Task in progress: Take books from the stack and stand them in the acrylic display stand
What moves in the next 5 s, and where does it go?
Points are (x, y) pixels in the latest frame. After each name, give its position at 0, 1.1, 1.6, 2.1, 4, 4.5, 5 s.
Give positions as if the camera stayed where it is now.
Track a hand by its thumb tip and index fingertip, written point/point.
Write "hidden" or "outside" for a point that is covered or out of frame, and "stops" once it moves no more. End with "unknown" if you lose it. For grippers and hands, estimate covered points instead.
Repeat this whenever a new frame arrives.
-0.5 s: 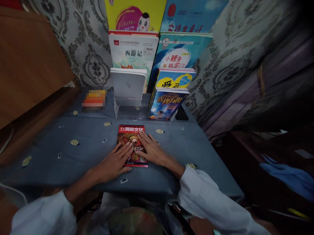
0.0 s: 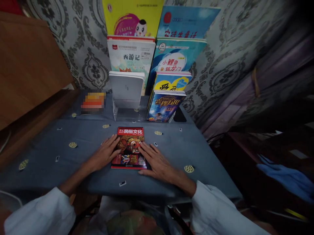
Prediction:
red folk culture book: (130, 147) (131, 145) (128, 85) (128, 91) stops
left hand: (119, 151)/(120, 139) (121, 131)/(126, 123) (112, 80)/(116, 70) (113, 86)/(114, 84) (106, 96)/(107, 88) (97, 108)/(98, 107) (98, 108)/(101, 108)
right hand: (138, 174)/(137, 147) (143, 139)/(140, 136) (142, 83)/(138, 80) (140, 91)/(138, 86) (139, 104)/(140, 91) (138, 136)/(133, 131) (137, 137)/(132, 134)

